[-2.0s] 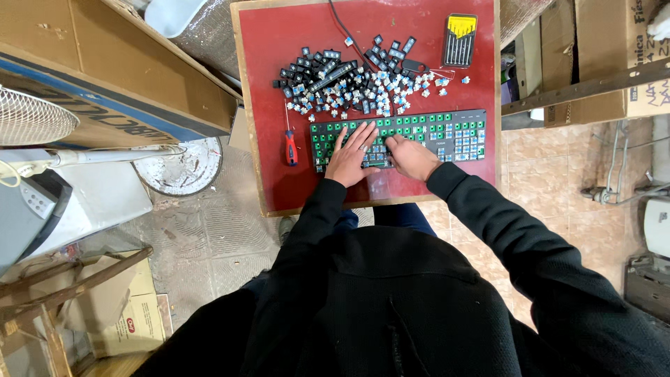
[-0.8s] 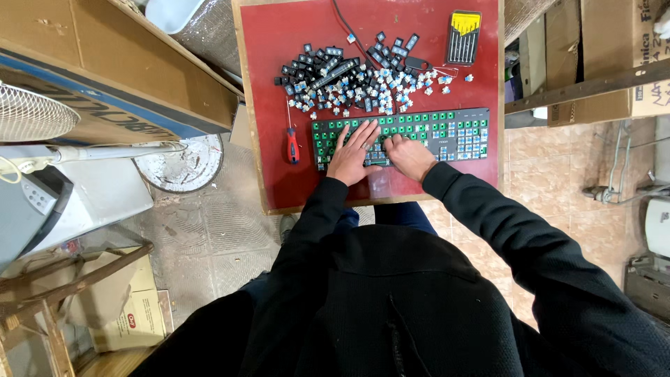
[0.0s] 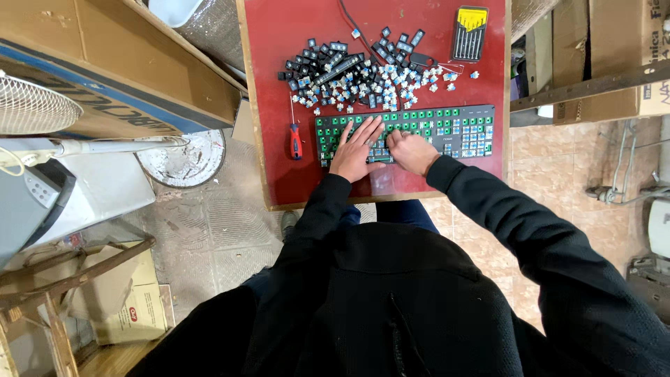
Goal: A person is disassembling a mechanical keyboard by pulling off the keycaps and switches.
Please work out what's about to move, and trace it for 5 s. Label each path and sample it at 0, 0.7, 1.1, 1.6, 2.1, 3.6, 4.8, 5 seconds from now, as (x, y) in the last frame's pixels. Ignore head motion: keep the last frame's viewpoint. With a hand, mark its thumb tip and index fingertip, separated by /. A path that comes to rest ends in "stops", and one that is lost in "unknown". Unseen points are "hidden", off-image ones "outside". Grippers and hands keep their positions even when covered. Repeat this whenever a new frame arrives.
right hand: (396, 152)/(391, 142) (401, 152)/(397, 136) (394, 145)/(393, 134) (390, 151)/(401, 147) (397, 153)/(407, 149) (393, 103)/(396, 89) (389, 156)/(387, 136) (386, 154)/(386, 134)

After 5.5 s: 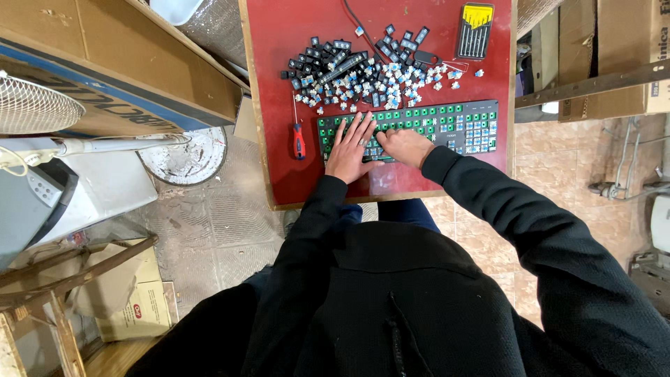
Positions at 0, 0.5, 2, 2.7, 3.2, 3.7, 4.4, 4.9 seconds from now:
small metal switch puller: (380, 143) (385, 143) (383, 140) (399, 92) (412, 96) (460, 147) (447, 127) (444, 120)
left hand: (386, 162)/(377, 119) (385, 164)/(377, 119) (386, 162)/(378, 118) (381, 163)/(375, 121) (378, 153)/(375, 130) (383, 118)/(382, 119) (410, 160)/(421, 124) (411, 159)/(421, 125)
right hand: (383, 156)/(384, 138) (384, 150)/(390, 137) (386, 150)/(394, 142) (393, 100)/(403, 96) (405, 107)/(410, 89) (450, 153)/(456, 140) (444, 134)/(450, 124) (446, 131)/(447, 115)

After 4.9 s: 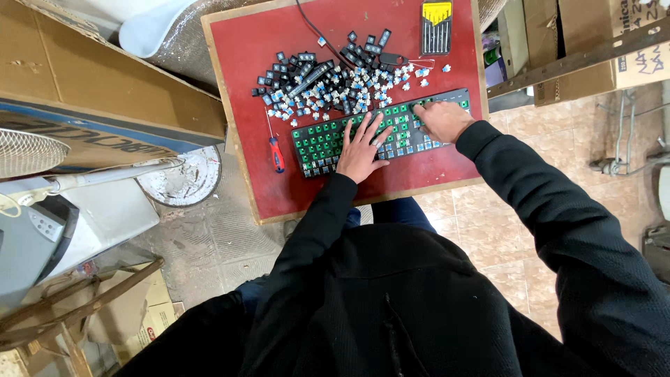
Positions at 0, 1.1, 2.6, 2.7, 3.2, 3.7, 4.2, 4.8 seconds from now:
small metal switch puller: (419, 118) (414, 126) hidden hidden (457, 101) (448, 123) (432, 119) (425, 113)
left hand: (389, 160)/(394, 126) (389, 159)/(392, 125) (389, 160)/(393, 126) (388, 160)/(392, 127) (372, 165)/(382, 141) (397, 159)/(400, 128) (410, 155)/(415, 118) (410, 156)/(416, 120)
right hand: (421, 129)/(420, 113) (423, 130)/(421, 123) (399, 84)/(402, 74) (403, 82)/(399, 72) (455, 106)/(452, 104) (438, 128)/(440, 112) (429, 127)/(433, 115) (428, 124)/(428, 105)

